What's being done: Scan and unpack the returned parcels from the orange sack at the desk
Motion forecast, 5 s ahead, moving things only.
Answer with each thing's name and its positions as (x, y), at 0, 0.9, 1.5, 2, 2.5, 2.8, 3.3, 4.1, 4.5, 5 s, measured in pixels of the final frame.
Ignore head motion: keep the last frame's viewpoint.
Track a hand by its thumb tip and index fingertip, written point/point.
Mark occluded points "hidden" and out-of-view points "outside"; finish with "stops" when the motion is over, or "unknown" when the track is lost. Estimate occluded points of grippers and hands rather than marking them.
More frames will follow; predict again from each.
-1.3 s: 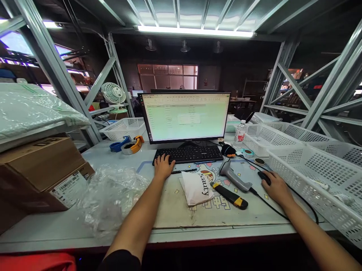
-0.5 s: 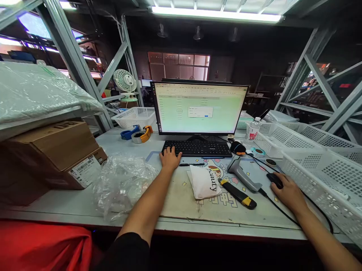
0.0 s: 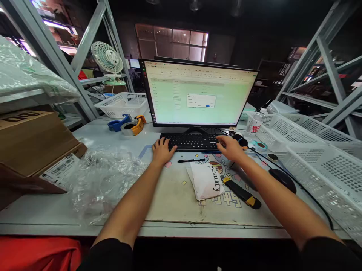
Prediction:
left hand: (175, 144)/(170, 139) (177, 147)/(169, 140) (177, 147)/(168, 139) (177, 147)/(168, 139) (177, 147)/(173, 140) (177, 147)/(169, 141) (176, 146)/(168, 139) (177, 148)/(169, 141) stops
right hand: (218, 143)/(216, 138) (184, 147)/(188, 139) (183, 150)/(185, 143) (184, 147)/(187, 139) (185, 145)/(189, 139) (183, 149)/(185, 145) (249, 159)/(248, 151) (274, 178)/(273, 169) stops

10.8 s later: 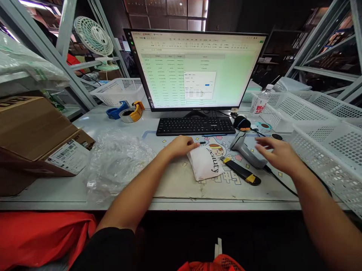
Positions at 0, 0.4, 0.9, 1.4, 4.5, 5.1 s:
white fabric pouch with black lettering: (205, 160) (202, 156) (214, 144) (204, 140) (199, 135) (197, 138)
left hand: (200, 145)/(192, 149) (205, 140)/(197, 146) (214, 147)/(207, 140) (197, 131)/(191, 132) (196, 134)/(195, 132) (196, 136)/(194, 135)
right hand: (255, 146)/(253, 141) (199, 160)/(199, 144) (223, 133)/(209, 134) (210, 142)/(206, 137) (323, 180)/(322, 171) (273, 155)/(276, 146)

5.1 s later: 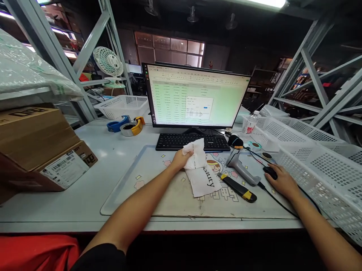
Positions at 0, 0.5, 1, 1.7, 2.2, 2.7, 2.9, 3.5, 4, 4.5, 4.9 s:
white fabric pouch with black lettering: (195, 154) (194, 155) (194, 155) (194, 154) (194, 155) (194, 155) (194, 155) (194, 153) (188, 144) (194, 147) (196, 154)
black wired computer mouse: (271, 173) (273, 175) (274, 175) (274, 174) (274, 175) (274, 175) (273, 175) (278, 180) stops
left hand: (195, 152)/(193, 151) (196, 152)/(192, 151) (195, 152)/(192, 151) (195, 152)/(192, 152) (195, 152)/(192, 152) (195, 152)/(192, 152) (195, 152)/(192, 152) (196, 152)/(191, 149) (182, 137)/(185, 137) (181, 136)/(188, 143) (186, 139)/(189, 153)
right hand: (266, 172)/(267, 164) (269, 175)/(269, 168) (270, 176)/(271, 169) (269, 176)/(273, 170) (269, 176)/(272, 170) (270, 176)/(271, 169) (269, 176)/(270, 168) (267, 234)/(259, 220) unknown

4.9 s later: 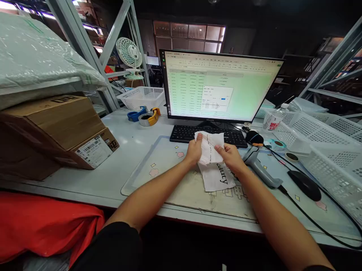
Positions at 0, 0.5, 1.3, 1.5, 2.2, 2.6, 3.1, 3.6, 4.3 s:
white fabric pouch with black lettering: (210, 148) (208, 140) (209, 146) (209, 145) (215, 156) (206, 157) stops
black wired computer mouse: (305, 184) (305, 184) (305, 184) (305, 184) (302, 181) (300, 181) stops
left hand: (201, 131)/(202, 145) (214, 141)/(211, 140) (216, 150)/(212, 142) (215, 148)/(212, 143) (215, 149)/(212, 155) (190, 133)/(187, 138) (178, 137)/(175, 135) stops
right hand: (212, 146)/(211, 150) (211, 152)/(207, 154) (225, 144)/(224, 146) (284, 160)/(285, 155) (293, 180)/(295, 172) stops

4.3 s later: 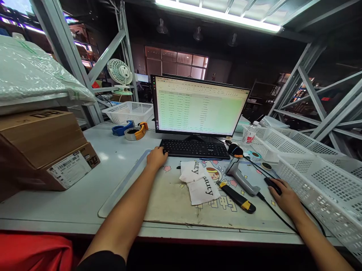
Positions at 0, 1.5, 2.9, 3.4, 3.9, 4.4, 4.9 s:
white fabric pouch with black lettering: (192, 170) (192, 170) (202, 168) (197, 169) (178, 164) (198, 176) (211, 157)
black wired computer mouse: (273, 186) (273, 187) (274, 186) (275, 184) (280, 190) stops
left hand: (166, 152)/(163, 149) (168, 152)/(163, 149) (209, 166)/(206, 156) (205, 172)/(199, 161) (175, 168)/(178, 160) (196, 182)/(191, 176) (202, 144)/(201, 156)
right hand: (270, 186)/(269, 179) (271, 188)/(268, 181) (269, 186)/(271, 178) (273, 185)/(275, 176) (263, 174)/(258, 166) (210, 165)/(208, 170) (226, 150)/(218, 153)

